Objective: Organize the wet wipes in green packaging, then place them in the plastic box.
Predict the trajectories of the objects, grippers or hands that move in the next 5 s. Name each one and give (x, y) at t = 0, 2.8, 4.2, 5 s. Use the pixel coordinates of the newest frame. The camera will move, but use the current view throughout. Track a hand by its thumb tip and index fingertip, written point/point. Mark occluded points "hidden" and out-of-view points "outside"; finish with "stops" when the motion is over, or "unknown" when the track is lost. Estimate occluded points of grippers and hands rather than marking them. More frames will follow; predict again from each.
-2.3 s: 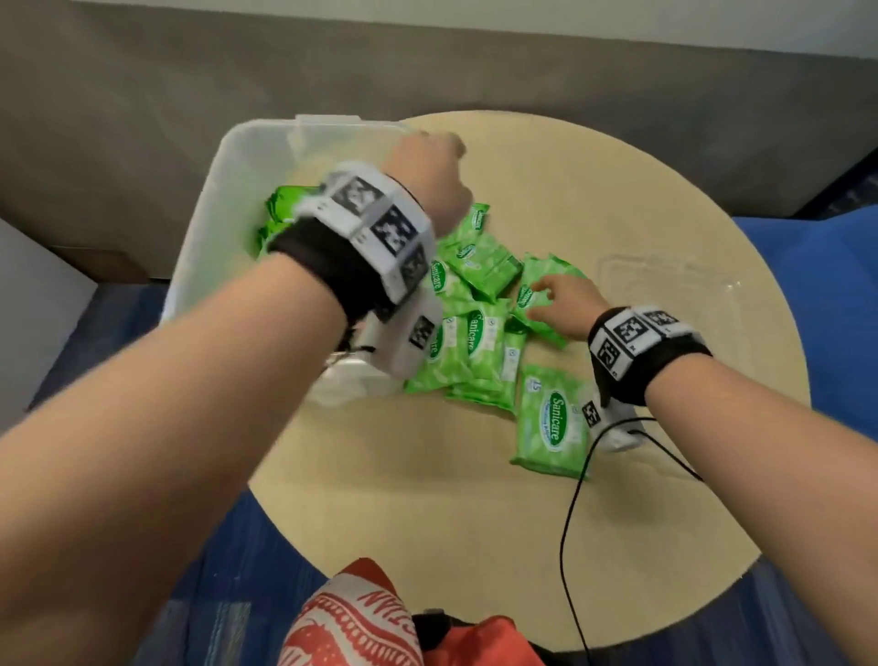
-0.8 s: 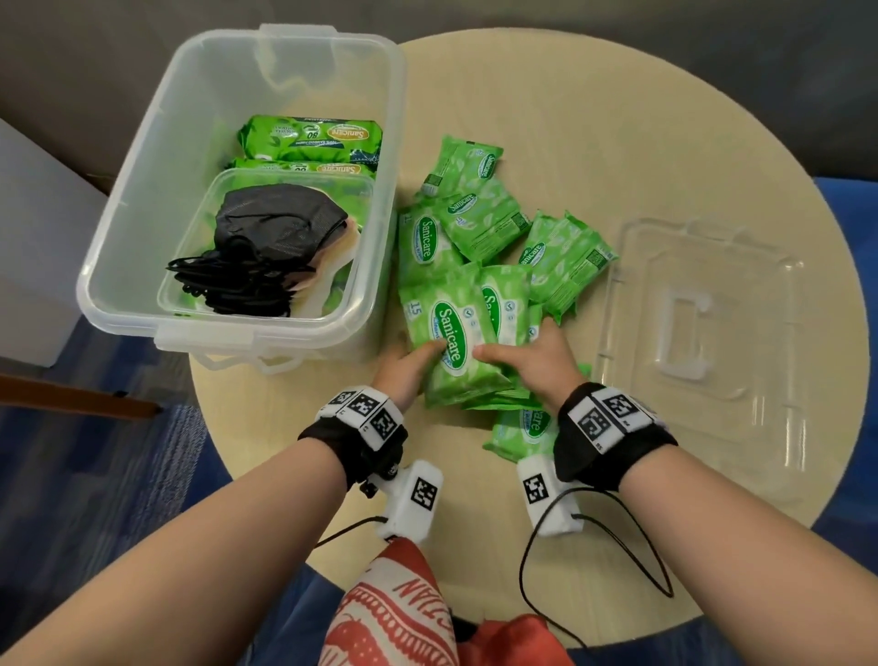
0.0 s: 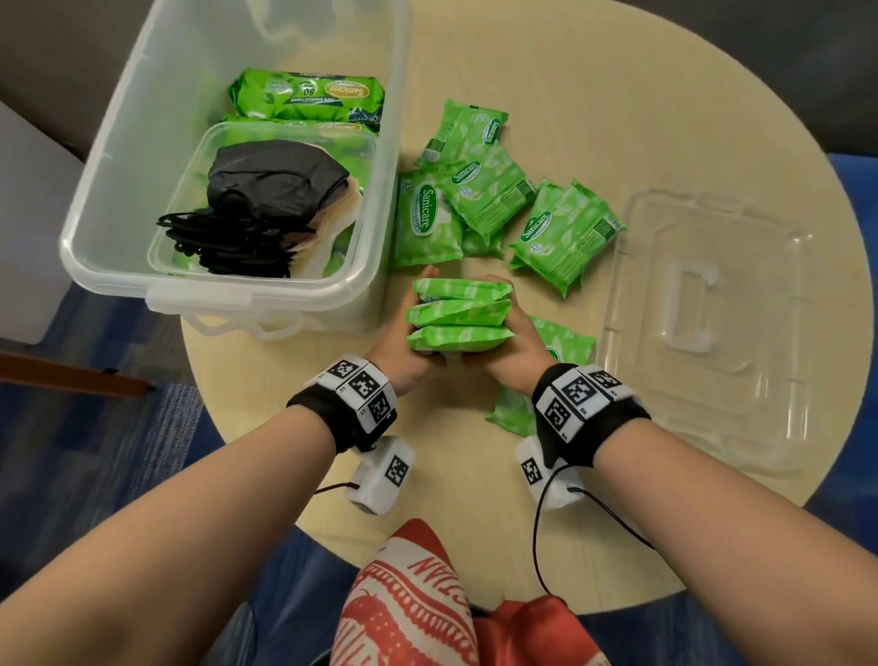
stack of green wet wipe packs: (460, 314) (508, 309) hidden hidden
left hand: (451, 361)/(431, 275) (480, 361)/(467, 280) unknown
right hand: (458, 354)/(468, 290) (505, 365)/(520, 322) unknown

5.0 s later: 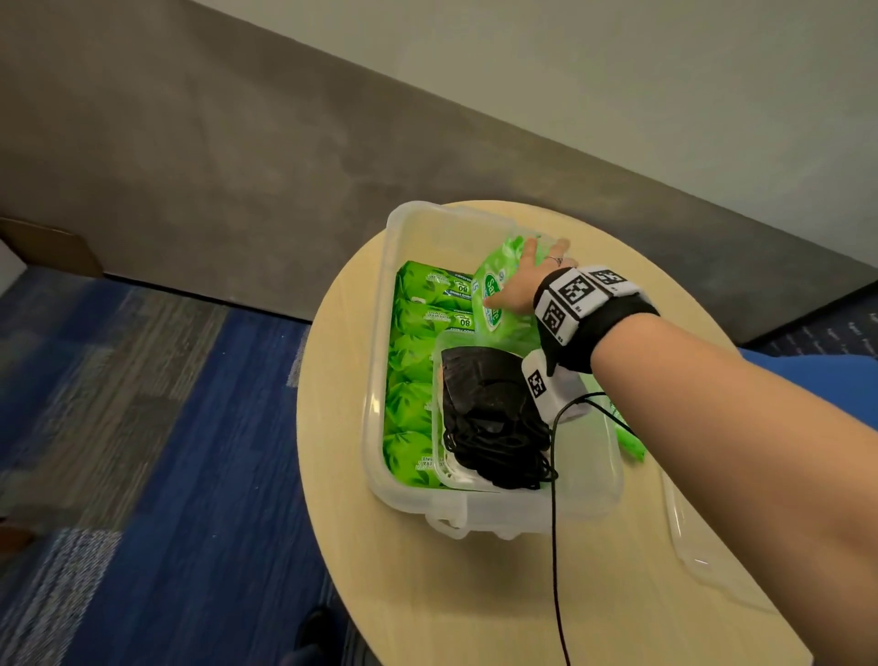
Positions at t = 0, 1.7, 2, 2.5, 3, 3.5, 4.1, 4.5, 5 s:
stack of green wet wipe packs: (630, 439) (630, 439) (633, 411) (624, 406) (645, 403) (644, 419) (632, 434) (635, 437) (592, 450)
green wet wipe pack: (569, 404) (569, 404) (569, 404) (569, 404) (569, 404) (563, 390) (595, 416) hidden hidden
green wet wipe pack: (574, 369) (574, 369) (574, 369) (574, 369) (574, 369) (574, 369) (574, 369) (574, 369) (606, 366)

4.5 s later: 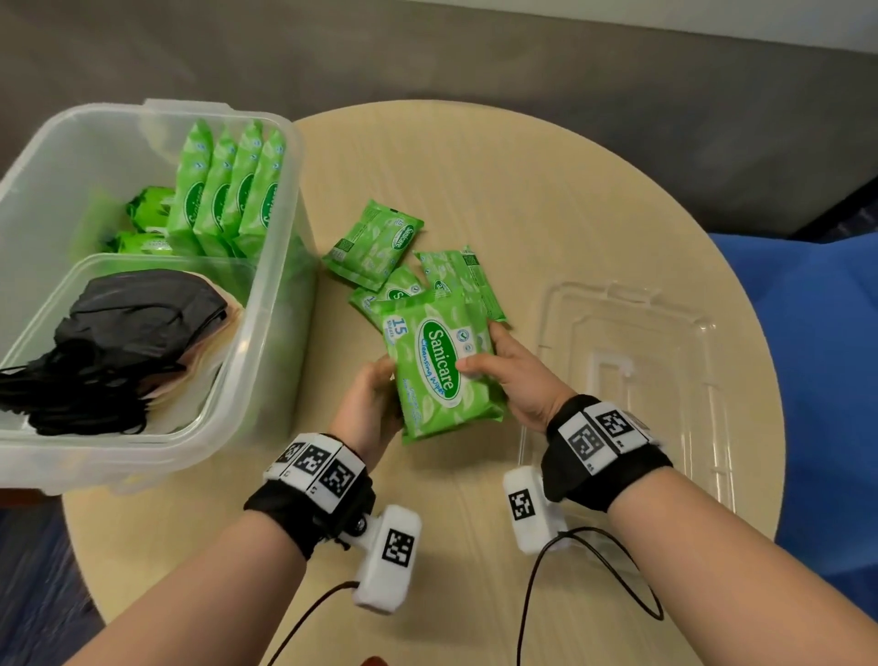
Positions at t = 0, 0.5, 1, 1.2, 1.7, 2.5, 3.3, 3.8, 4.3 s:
stack of green wet wipe packs: (442, 364) (394, 386) (390, 379) (387, 379) (397, 383) (426, 381) (463, 287) outside hidden
green wet wipe pack: (462, 282) (443, 280) (476, 280) (429, 321) hidden hidden hidden hidden hidden
left hand: (407, 358)/(431, 347) (414, 390)/(398, 375) (395, 374)/(361, 372) (398, 369)/(362, 369) (411, 383)/(383, 364) (420, 438)/(370, 339) (343, 296)/(346, 218) outside unknown
right hand: (455, 366)/(455, 322) (447, 308)/(449, 263) (489, 279)/(471, 218) (458, 328)/(454, 257) (399, 388)/(414, 318) (414, 425)/(423, 366) (390, 346)/(371, 280) outside unknown

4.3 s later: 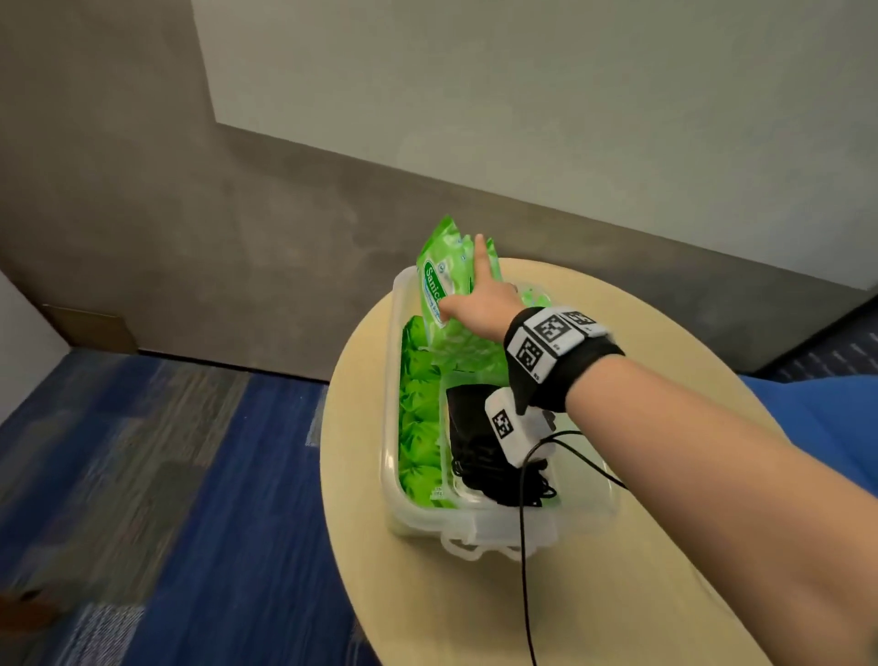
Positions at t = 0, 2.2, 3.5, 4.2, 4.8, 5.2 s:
green wet wipe pack: (578, 416) (578, 416) (582, 464) (581, 471) (599, 467) (644, 447)
green wet wipe pack: (553, 368) (553, 368) (542, 367) (564, 403) (627, 404) (677, 429)

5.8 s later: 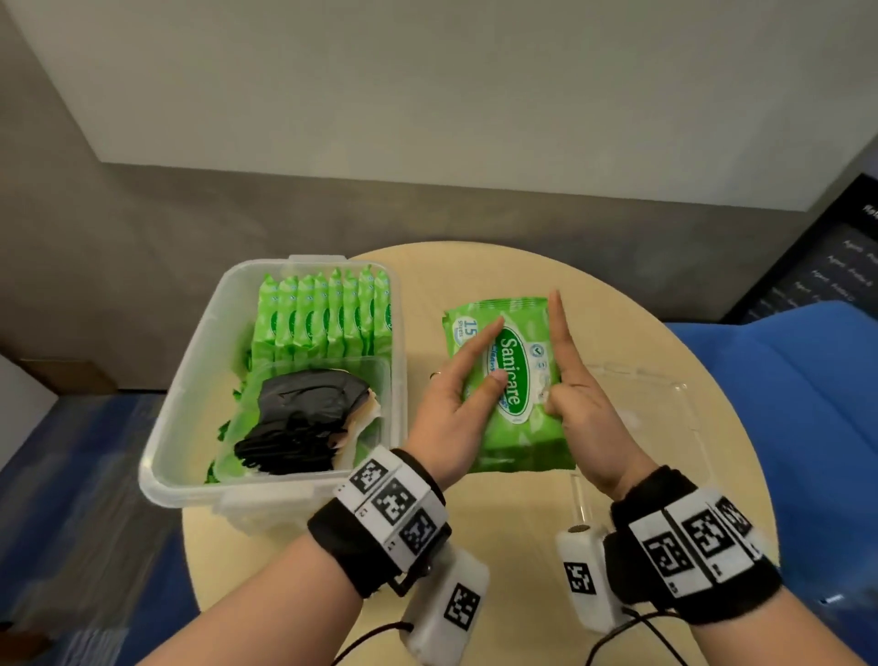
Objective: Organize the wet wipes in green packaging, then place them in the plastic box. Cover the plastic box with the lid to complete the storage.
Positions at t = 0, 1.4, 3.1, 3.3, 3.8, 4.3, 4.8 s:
green wet wipe pack: (501, 387) (249, 267) (246, 309) stops
green wet wipe pack: (510, 382) (256, 264) (263, 311) stops
left hand: (505, 371)/(497, 307) (205, 394)/(207, 370) unknown
right hand: (545, 398)/(544, 293) (231, 310)/(241, 271) unknown

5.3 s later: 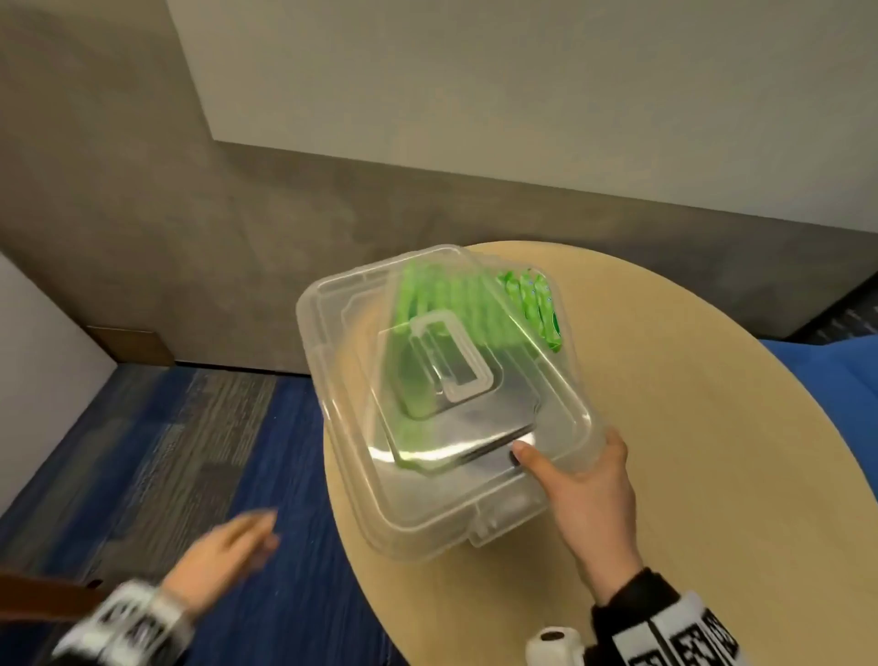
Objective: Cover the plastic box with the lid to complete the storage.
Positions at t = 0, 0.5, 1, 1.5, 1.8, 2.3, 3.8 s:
clear plastic box: (473, 391) (473, 391) (526, 412) (540, 409) (540, 399) (581, 379) (578, 371)
clear plastic lid with handle: hidden (477, 371) (533, 399) (551, 393) (551, 382) (594, 357) (593, 354)

